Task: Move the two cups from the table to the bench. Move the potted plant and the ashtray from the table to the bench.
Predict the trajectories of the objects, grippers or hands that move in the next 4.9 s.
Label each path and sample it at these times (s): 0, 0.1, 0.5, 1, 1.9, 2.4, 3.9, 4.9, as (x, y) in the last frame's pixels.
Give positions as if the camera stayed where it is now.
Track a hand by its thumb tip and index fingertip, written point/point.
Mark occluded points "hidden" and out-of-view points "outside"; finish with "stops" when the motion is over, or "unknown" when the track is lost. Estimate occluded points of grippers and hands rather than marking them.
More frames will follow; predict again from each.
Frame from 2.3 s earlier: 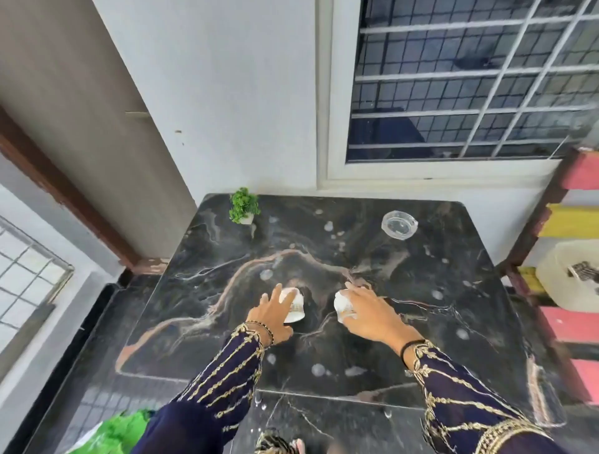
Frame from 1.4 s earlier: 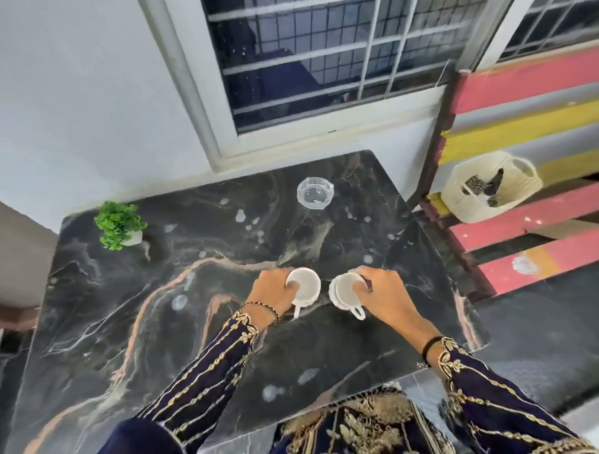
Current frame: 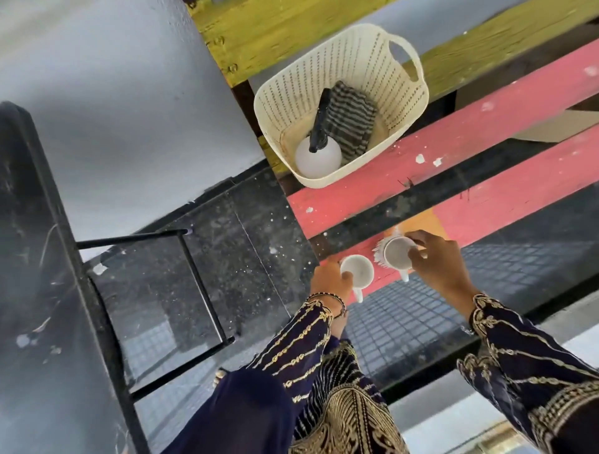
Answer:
small green potted plant: outside outside outside outside outside outside (326, 190) (455, 135)
clear glass ashtray: outside outside outside outside outside hidden (394, 240) (472, 216)
left hand: (345, 273)/(339, 260) (344, 274)/(339, 260) (321, 264)/(302, 260) outside outside outside (314, 210)/(318, 186) (436, 151)/(450, 139)
right hand: (413, 250)/(407, 238) (413, 249)/(408, 238) (379, 241)/(381, 231) outside outside outside (426, 257)/(426, 248) (497, 223)/(501, 221)

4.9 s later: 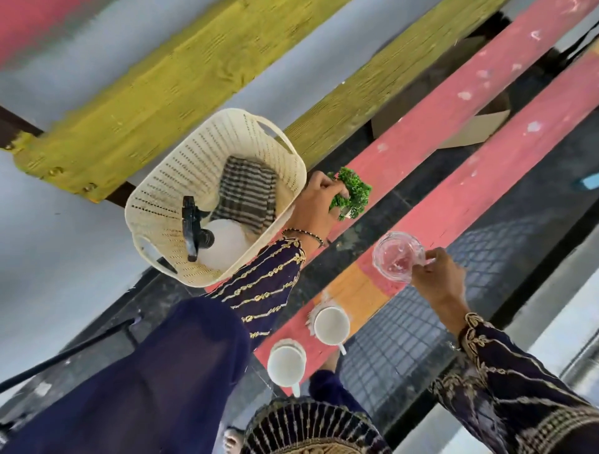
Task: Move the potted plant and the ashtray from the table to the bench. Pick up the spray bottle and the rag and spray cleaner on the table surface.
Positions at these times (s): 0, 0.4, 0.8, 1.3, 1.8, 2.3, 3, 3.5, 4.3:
white spray bottle with black nozzle: (217, 242) (217, 242) (217, 242) (217, 242) (243, 202) (236, 198) hidden hidden outside
grey striped rag: (247, 193) (247, 193) (247, 193) (247, 193) (247, 193) (213, 178) outside hidden hidden
left hand: (334, 214)/(344, 200) (342, 219)/(356, 196) (295, 215)/(300, 197) (116, 237)/(128, 230) (216, 216)/(205, 208) (202, 191)/(196, 190) unknown
right hand: (419, 266)/(424, 260) (414, 256)/(426, 243) (319, 244)/(329, 221) (177, 261)/(192, 200) (217, 211)/(235, 150) (205, 195)/(218, 129) unknown

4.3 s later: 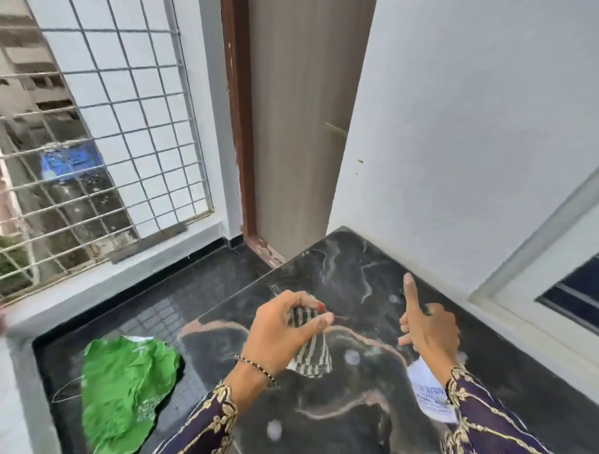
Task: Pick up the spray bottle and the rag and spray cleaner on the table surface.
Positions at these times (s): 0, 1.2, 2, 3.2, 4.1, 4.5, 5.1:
white spray bottle with black nozzle: (431, 384) outside (508, 451) outside outside hidden hidden
grey striped rag: (308, 342) (241, 386) (356, 336) (386, 452) outside outside outside
left hand: (332, 319)/(321, 311) (257, 346)/(251, 330) (365, 313)/(363, 300) (398, 417)/(392, 390) outside outside outside
right hand: (410, 278)/(406, 324) (386, 401)/(398, 444) (492, 331)/(486, 367) outside outside unknown

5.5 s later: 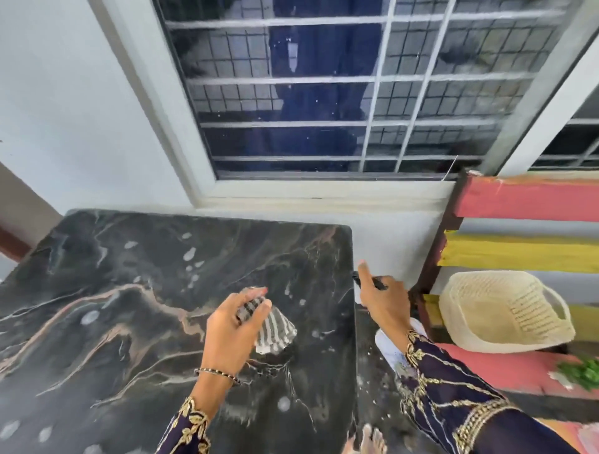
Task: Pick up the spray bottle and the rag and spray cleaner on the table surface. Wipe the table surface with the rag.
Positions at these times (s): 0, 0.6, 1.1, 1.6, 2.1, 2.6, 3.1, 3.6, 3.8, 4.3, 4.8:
white spray bottle with black nozzle: (393, 341) (462, 277) (489, 293) (479, 304) (483, 310) (483, 310) hidden hidden hidden hidden hidden
grey striped rag: (271, 327) (411, 271) (425, 288) (423, 296) (422, 315) (259, 400) (110, 425) outside outside outside outside
left hand: (269, 303)/(268, 291) (409, 260)/(415, 249) (423, 277)/(428, 269) (422, 287)/(428, 279) (419, 308)/(433, 268) (233, 394)/(247, 336) (24, 430)/(25, 391) outside outside outside outside
right hand: (364, 260)/(367, 300) (444, 225)/(446, 251) (483, 283)/(492, 273) (484, 313)/(497, 298) (445, 311)/(457, 299) (270, 395)/(275, 377) (79, 394)/(107, 376) outside outside outside outside

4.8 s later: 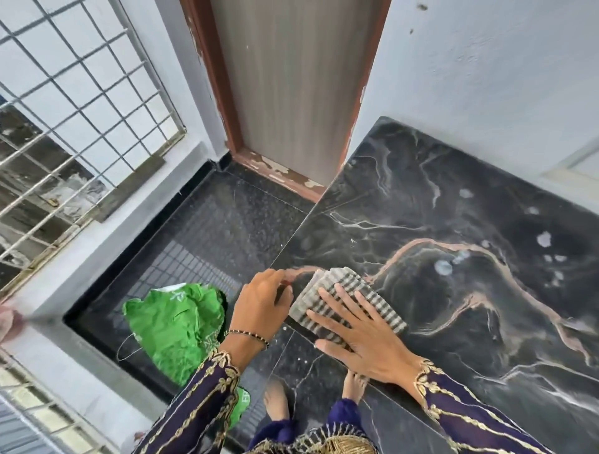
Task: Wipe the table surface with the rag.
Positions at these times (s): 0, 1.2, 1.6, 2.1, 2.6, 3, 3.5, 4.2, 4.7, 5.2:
grey striped rag: (344, 301) (412, 141) (431, 161) (380, 247) (371, 360) (423, 296) (463, 172) (500, 179) (469, 259) (438, 372)
left hand: (288, 289)/(294, 279) (370, 226)/(363, 172) (370, 227)/(362, 173) (358, 264)/(355, 231) (341, 325)/(333, 287) (403, 308)/(388, 262) (428, 253)/(410, 185) (427, 254)/(410, 189) (445, 277)/(429, 241) (410, 355)/(398, 316)
right hand: (322, 340)/(311, 307) (391, 147)/(387, 129) (408, 165)/(404, 147) (355, 269)/(345, 244) (355, 390)/(334, 363) (407, 316)/(390, 292) (448, 180)/(437, 163) (480, 183)/(473, 164) (445, 269)/(438, 242) (411, 400)/(393, 367)

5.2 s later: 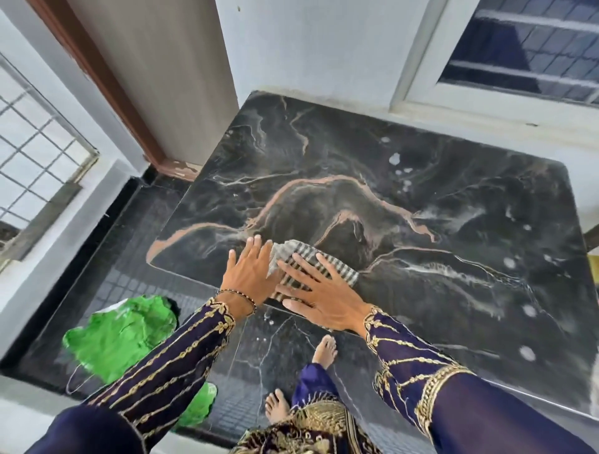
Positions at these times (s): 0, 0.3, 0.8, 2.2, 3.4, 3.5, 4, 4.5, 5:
grey striped rag: (309, 273) (329, 299) (361, 206) (390, 169) (395, 311) (402, 286) (423, 180) (426, 140) (457, 154)
left hand: (278, 263)/(268, 237) (300, 272)/(289, 245) (346, 237)/(319, 195) (359, 184)/(343, 152) (353, 264)/(339, 244) (359, 261)/(344, 241) (411, 216)/(385, 168) (405, 211)/(377, 160) (406, 210)/(380, 159)
right hand: (289, 301)/(274, 281) (318, 324)/(299, 302) (344, 221)/(330, 205) (372, 181)/(365, 161) (385, 328)/(364, 310) (392, 303)/(373, 286) (410, 190)/(396, 175) (413, 147)/(402, 134) (439, 162)/(433, 145)

